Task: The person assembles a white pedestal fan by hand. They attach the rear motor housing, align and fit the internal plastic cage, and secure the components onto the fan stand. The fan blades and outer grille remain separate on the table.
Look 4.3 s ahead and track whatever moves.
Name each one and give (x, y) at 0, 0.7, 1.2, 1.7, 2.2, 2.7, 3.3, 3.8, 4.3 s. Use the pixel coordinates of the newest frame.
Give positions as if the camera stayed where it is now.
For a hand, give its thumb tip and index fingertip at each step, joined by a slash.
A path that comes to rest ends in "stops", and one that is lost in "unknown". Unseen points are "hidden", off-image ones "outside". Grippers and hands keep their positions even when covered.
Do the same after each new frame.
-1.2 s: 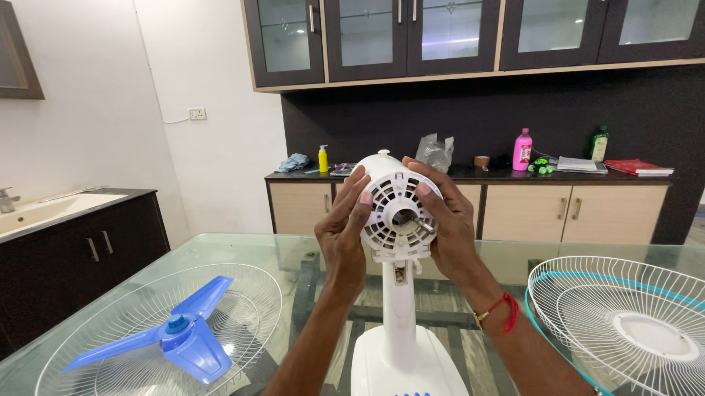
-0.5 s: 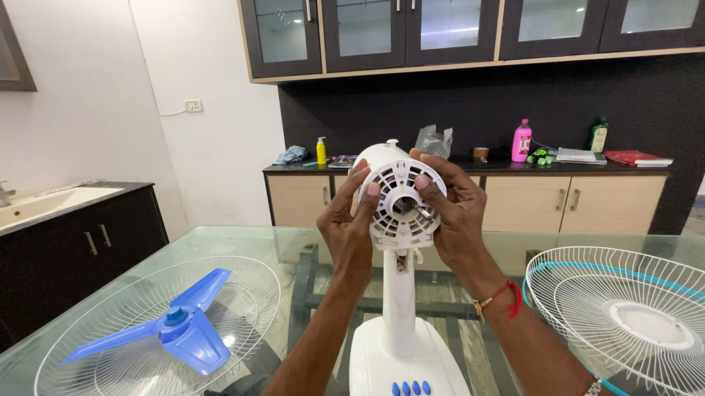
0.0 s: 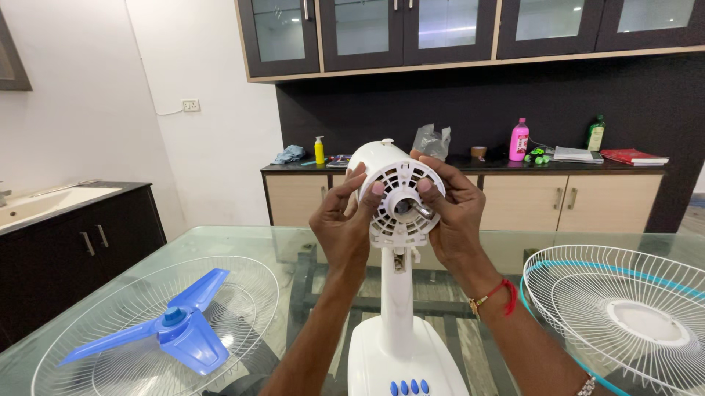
white rear motor housing: (376, 156) (381, 157) (379, 159) (389, 156) stops
left hand: (374, 189)/(366, 179) (379, 195)/(369, 177) (377, 193)/(365, 178) (377, 191)/(360, 178) (379, 196)/(360, 200) (376, 192)/(364, 200) (376, 190)/(366, 200) (376, 187)/(358, 190) (389, 177)/(374, 160)
right hand: (424, 183)/(423, 161) (450, 200)/(445, 194) (440, 210)/(434, 190) (435, 216)/(440, 194) (440, 214)/(446, 195) (439, 212)/(444, 194) (444, 213)/(450, 195) (439, 199)/(439, 185) (434, 196)/(433, 183)

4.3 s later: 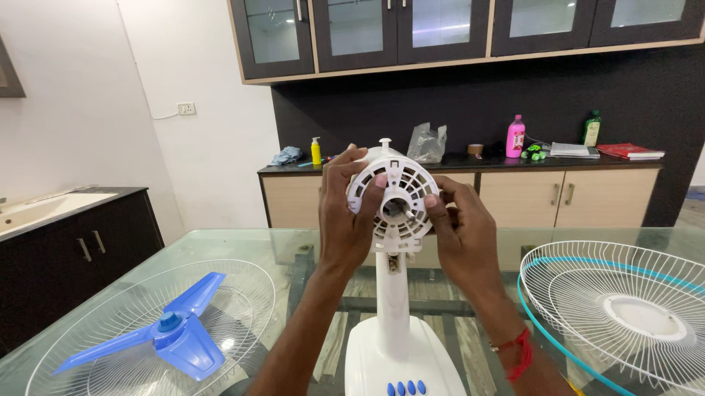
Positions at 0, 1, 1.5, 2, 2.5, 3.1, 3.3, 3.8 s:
left hand: (382, 176)/(366, 160) (376, 176)/(367, 163) (368, 187)/(364, 165) (364, 189)/(359, 184) (372, 190)/(360, 189) (363, 202)/(361, 196) (364, 202)/(359, 195) (371, 221)/(361, 205)
right hand: (427, 195)/(427, 182) (426, 194)/(424, 180) (424, 194)/(424, 179) (427, 194)/(433, 172) (432, 198)/(435, 176) (430, 213)/(434, 189) (426, 212)/(431, 189) (430, 218)/(426, 214)

